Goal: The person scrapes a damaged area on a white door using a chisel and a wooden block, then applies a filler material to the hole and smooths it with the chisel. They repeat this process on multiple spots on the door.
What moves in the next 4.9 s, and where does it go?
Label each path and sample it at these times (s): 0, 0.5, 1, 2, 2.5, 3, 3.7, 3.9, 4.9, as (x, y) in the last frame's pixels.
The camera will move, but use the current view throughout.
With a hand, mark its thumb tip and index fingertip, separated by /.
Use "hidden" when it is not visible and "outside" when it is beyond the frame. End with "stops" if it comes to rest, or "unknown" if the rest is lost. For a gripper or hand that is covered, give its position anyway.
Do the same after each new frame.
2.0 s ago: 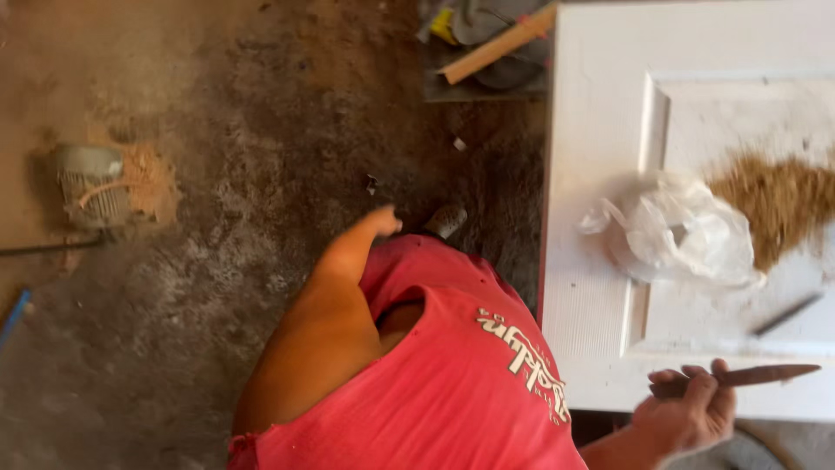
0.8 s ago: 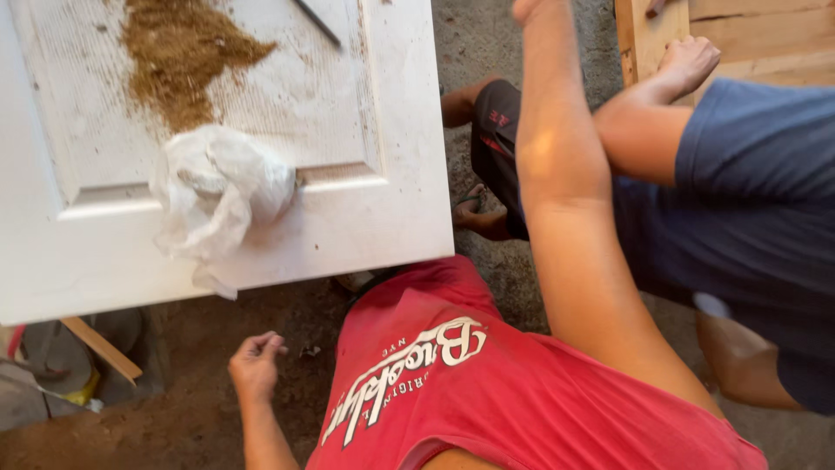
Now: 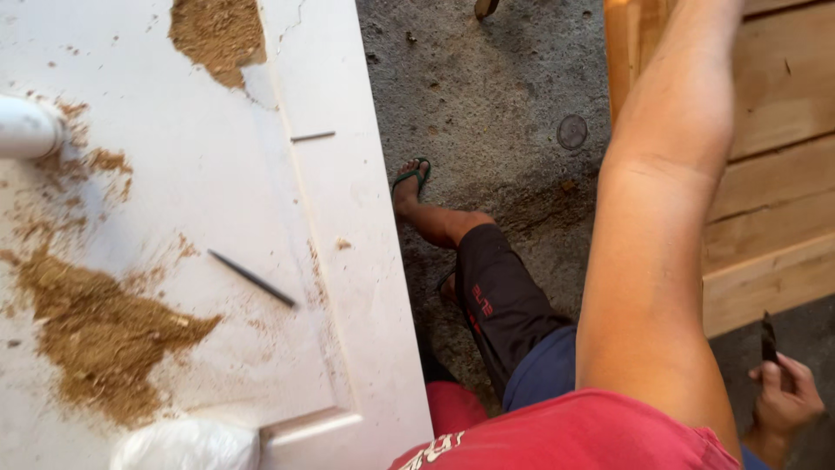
knife-like chisel with dark handle: hidden hidden hidden (329, 454) outside outside (454, 379) (447, 375) (392, 346)
wooden block with pink filler: hidden hidden hidden outside outside outside (336, 332) (325, 320) (334, 332)
right hand: (770, 355)/(775, 351) (807, 380)/(820, 375) (793, 317)/(792, 319) outside/(308, 445) outside outside/(325, 465) (454, 390)/(440, 381) (448, 387)/(435, 380) (418, 349)/(401, 335)

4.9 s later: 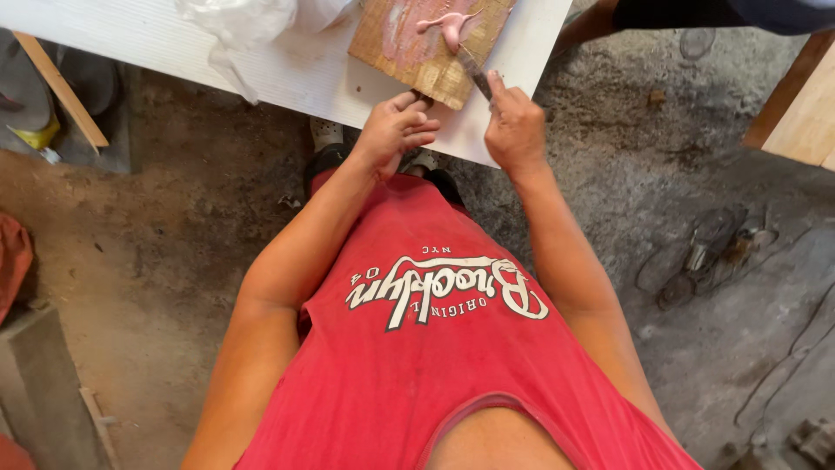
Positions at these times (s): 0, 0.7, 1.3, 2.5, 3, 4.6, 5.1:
knife-like chisel with dark handle: (480, 78) (456, 68) outside outside outside hidden outside
wooden block with pink filler: (431, 29) (431, 23) (390, 30) outside stops
left hand: (421, 114)/(422, 93) (412, 125)/(417, 98) (415, 122)/(392, 99) outside outside outside outside
right hand: (502, 98)/(500, 66) (478, 83)/(467, 53) outside outside outside outside outside

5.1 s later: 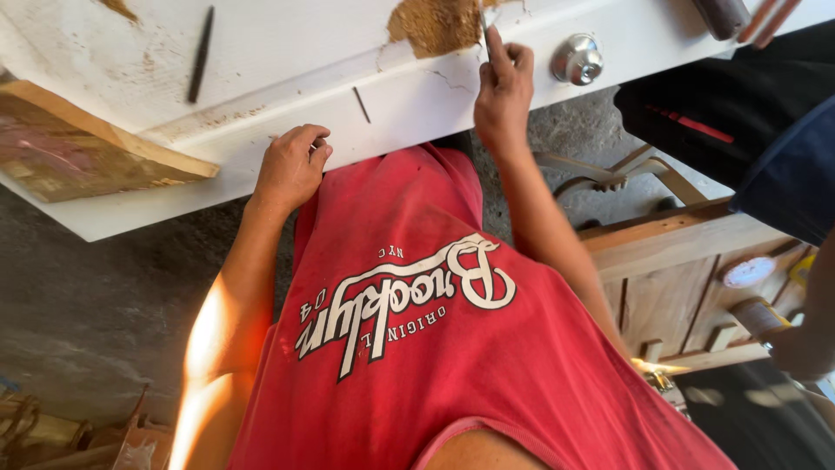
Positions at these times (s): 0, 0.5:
left hand: (327, 149)/(324, 135) (280, 138)/(279, 125)
right hand: (490, 65)/(491, 26) (419, 56)/(432, 16)

